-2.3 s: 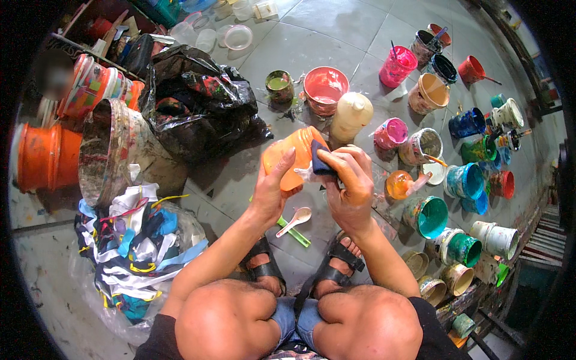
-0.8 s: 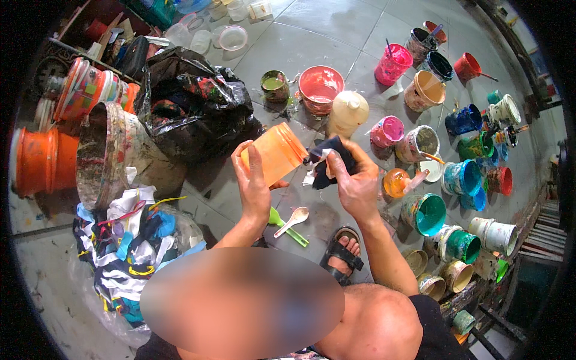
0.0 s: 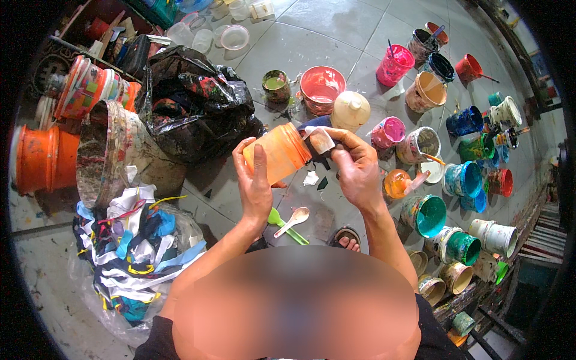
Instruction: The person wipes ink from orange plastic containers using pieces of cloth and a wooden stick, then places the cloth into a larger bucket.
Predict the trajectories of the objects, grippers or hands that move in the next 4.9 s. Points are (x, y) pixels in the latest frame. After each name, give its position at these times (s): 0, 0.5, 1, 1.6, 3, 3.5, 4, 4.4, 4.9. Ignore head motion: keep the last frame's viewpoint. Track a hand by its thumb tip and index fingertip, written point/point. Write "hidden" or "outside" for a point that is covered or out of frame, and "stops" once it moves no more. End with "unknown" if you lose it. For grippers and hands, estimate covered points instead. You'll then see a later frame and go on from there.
orange plastic jar: (278, 153) (280, 156) (278, 163) (284, 155) (292, 168) stops
navy and white cloth: (319, 140) (313, 150) (304, 156) (317, 158) (328, 159) (315, 173) (324, 159) (312, 177) (328, 161)
left hand: (255, 147)/(256, 138) (264, 147)/(261, 137) (253, 144)/(274, 146) (277, 148)/(267, 135) (300, 187)/(290, 149) (269, 143)/(279, 143) (289, 169)/(277, 137) (272, 140)/(279, 140) (291, 169)/(280, 138)
right hand: (331, 146)/(319, 128) (312, 157)/(311, 139) (305, 172)/(305, 154) (311, 163)/(319, 155) (327, 153)/(327, 150) (303, 180)/(313, 173) (323, 155)/(325, 151) (303, 187)/(310, 182) (328, 158)/(327, 156)

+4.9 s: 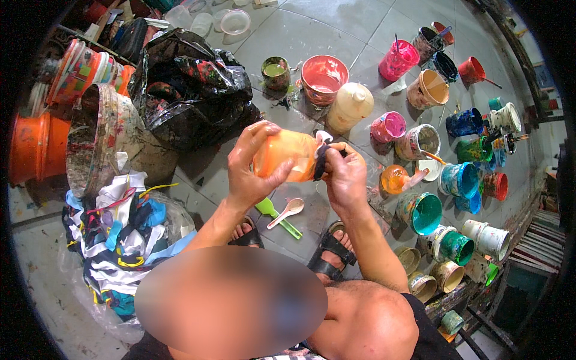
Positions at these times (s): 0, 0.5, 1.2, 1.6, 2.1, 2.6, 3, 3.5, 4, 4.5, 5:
orange plastic jar: (286, 156) (287, 153) (289, 152) (288, 153) (291, 159) (297, 161) (290, 164) (296, 173) (275, 157) (280, 162) (271, 153)
navy and white cloth: (325, 153) (308, 170) (324, 151) (307, 170) (324, 154) (311, 178) (321, 166) (324, 162) (338, 172) (323, 154) (298, 163)
left hand: (288, 160)/(278, 127) (273, 128)/(280, 129) (289, 156)/(276, 121) (274, 133)/(278, 129) (297, 171)/(289, 138) (278, 138)/(286, 140) (293, 162)/(284, 137) (299, 183)/(296, 156) (268, 159)/(257, 129) (278, 165)/(267, 136) (260, 150)/(250, 133)
right hand: (326, 150)/(324, 148) (303, 180)/(314, 175) (326, 145)/(326, 144) (305, 176)/(315, 172) (330, 146)/(327, 147) (303, 187)/(313, 183) (328, 157)/(325, 160) (330, 153)/(325, 155) (346, 169)/(337, 159) (324, 152)/(324, 144) (298, 166)/(306, 165)

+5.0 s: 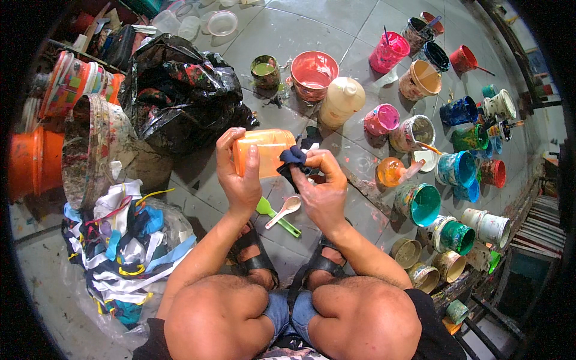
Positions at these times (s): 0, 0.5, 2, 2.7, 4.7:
orange plastic jar: (266, 152) (277, 165) (273, 155) (278, 166) (286, 156)
navy and white cloth: (294, 161) (306, 155) (301, 171) (315, 174) (301, 182)
left hand: (255, 149)/(244, 133) (266, 158)/(259, 141) (251, 139)/(255, 130) (273, 164)/(269, 131) (280, 137)/(281, 132)
right hand: (294, 163)/(302, 162) (304, 160)/(314, 162) (297, 171)/(310, 167) (314, 165)/(319, 162) (301, 181)/(313, 179)

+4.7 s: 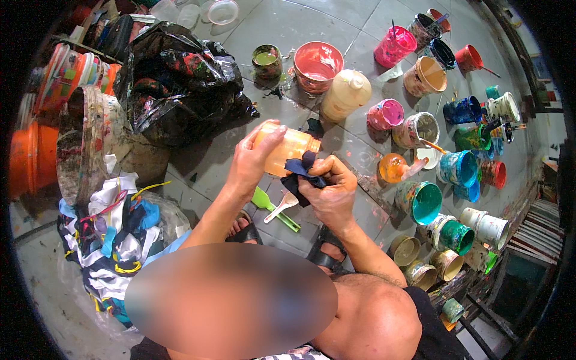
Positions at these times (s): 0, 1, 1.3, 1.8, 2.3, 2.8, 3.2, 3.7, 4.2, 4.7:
navy and white cloth: (302, 177) (313, 177) (322, 175) (318, 176) (303, 181) (313, 174) (312, 175) (300, 177) (326, 169) (308, 179)
left hand: (282, 131)/(282, 125) (286, 149)/(283, 128) (290, 160)/(284, 121) (285, 161)/(282, 125) (278, 136)/(278, 123) (283, 142)/(276, 116) (283, 149)/(278, 125) (276, 132)/(278, 129) (288, 158)/(285, 125) (282, 148)/(279, 122)
right hand: (302, 176)/(314, 174) (312, 169)/(320, 169) (318, 166)/(321, 162) (318, 167)/(321, 163) (301, 178)/(314, 173) (310, 170)/(321, 167) (312, 165)/(318, 163) (301, 173)/(315, 169) (322, 160)/(320, 155) (312, 164)/(314, 164)

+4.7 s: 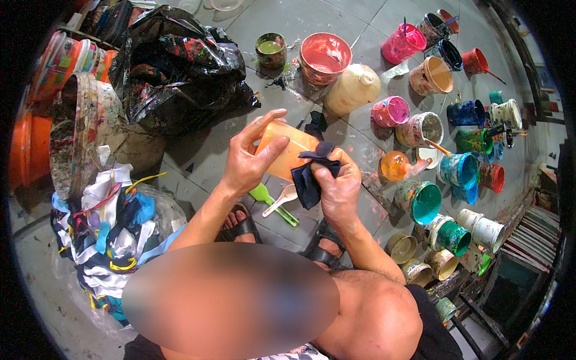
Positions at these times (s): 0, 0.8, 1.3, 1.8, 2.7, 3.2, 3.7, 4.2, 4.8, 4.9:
orange plastic jar: (288, 151) (268, 148) (264, 146) (273, 149) (277, 160) (269, 151) (282, 156) (278, 155) (275, 158) (273, 157)
navy and white cloth: (312, 175) (325, 161) (325, 157) (293, 124) (288, 135) (275, 142) (314, 145) (327, 142) (305, 164) (302, 159)
left hand: (287, 141)/(284, 114) (255, 137)/(260, 105) (245, 122)/(254, 109) (260, 126)/(264, 112) (263, 138)/(266, 128) (248, 124)/(257, 119) (258, 136)/(281, 142) (259, 127)/(267, 134) (263, 130)/(270, 131) (258, 129)/(269, 132)
right hand: (317, 159)/(318, 160) (334, 153)/(330, 154) (343, 146)/(335, 141) (307, 142)/(301, 123) (299, 140)/(293, 132) (291, 162)/(281, 144) (315, 164)/(312, 153) (347, 140)/(343, 132) (311, 181)/(298, 162) (310, 182)/(297, 162)

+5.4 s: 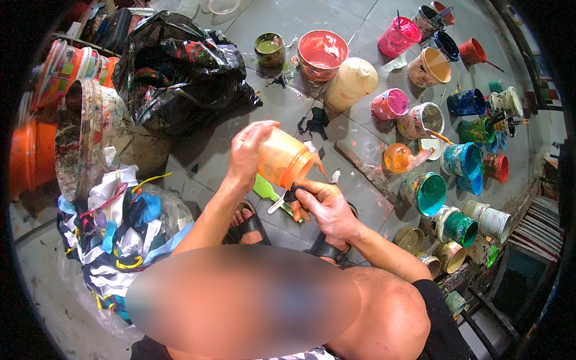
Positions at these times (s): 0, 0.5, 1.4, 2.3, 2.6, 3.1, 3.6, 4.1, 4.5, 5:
orange plastic jar: (284, 157) (291, 155) (297, 154) (307, 154) (307, 151) (310, 141) (310, 142) (309, 147) (301, 152) (307, 146)
navy and white cloth: (295, 200) (313, 185) (313, 183) (310, 186) (316, 184) (320, 182) (318, 175) (328, 181) (309, 186) (321, 171)
left hand: (266, 127)/(276, 125) (273, 126)/(281, 124) (284, 124)/(291, 120) (300, 120)/(302, 120) (296, 121)/(305, 120) (296, 124)/(303, 127) (306, 122)/(309, 117) (301, 133)/(300, 119) (294, 131)/(294, 124) (293, 124)/(302, 123)
right hand: (298, 193)/(288, 189) (311, 185)/(304, 176) (312, 189)/(304, 177) (302, 189)/(305, 179) (312, 180)/(304, 186) (315, 185)/(315, 173) (333, 165)/(322, 180) (322, 178)/(315, 183) (308, 186)/(301, 187) (317, 181)/(318, 169)

